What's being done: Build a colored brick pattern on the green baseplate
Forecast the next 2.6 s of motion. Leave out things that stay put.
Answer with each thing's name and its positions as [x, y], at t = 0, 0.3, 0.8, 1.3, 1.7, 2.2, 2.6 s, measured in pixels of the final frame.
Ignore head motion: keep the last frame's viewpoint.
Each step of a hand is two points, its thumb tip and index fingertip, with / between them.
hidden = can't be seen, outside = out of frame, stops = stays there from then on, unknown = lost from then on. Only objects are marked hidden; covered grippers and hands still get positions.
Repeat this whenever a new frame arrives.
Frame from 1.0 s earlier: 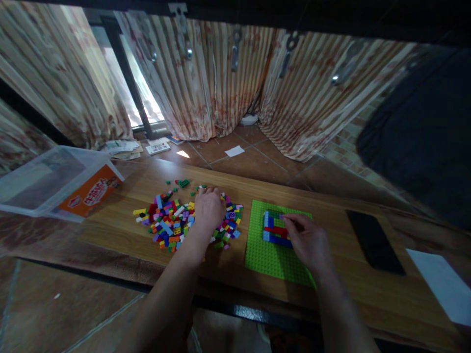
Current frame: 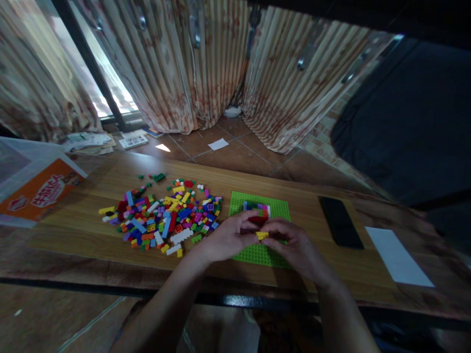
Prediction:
yellow toy brick: [262, 235] [274, 225] [266, 221] stops
left hand: [262, 237]/[264, 215] [243, 219]/[248, 214] [246, 222]/[252, 218] [244, 222]/[251, 216] [240, 219]/[247, 214] [240, 221]/[247, 215] [242, 223]/[247, 219]
right hand: [263, 239]/[261, 236] [272, 227]/[272, 225] [266, 225]/[265, 219] [268, 214]/[272, 213] [264, 216]/[270, 215] stops

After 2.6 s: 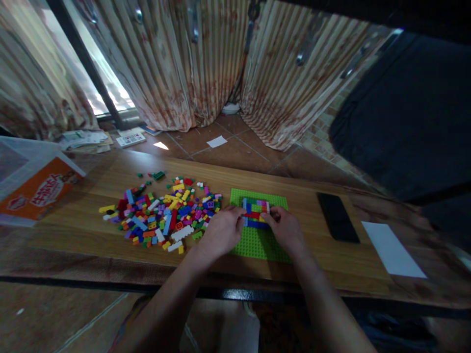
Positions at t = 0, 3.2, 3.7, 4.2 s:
left hand: [242, 220]/[247, 216] [229, 220]/[235, 215] [222, 215]/[229, 212] [181, 196]/[187, 194]

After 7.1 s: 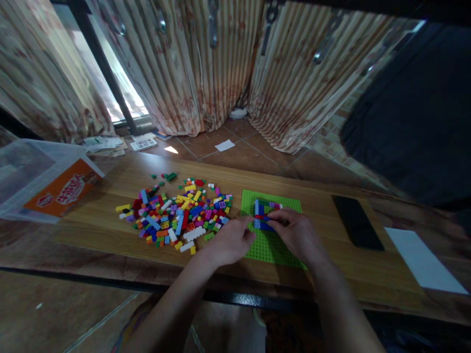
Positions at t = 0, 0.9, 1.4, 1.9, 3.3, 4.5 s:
left hand: [255, 236]/[259, 223] [259, 239]/[260, 227] [258, 237]/[259, 223] [258, 237]/[258, 223] [190, 212]/[199, 203] [213, 209]/[217, 206]
right hand: [268, 220]/[265, 219] [261, 218]/[259, 222] [260, 213]/[266, 217] [260, 213]/[269, 220] [263, 203]/[264, 216] [262, 206]/[262, 219]

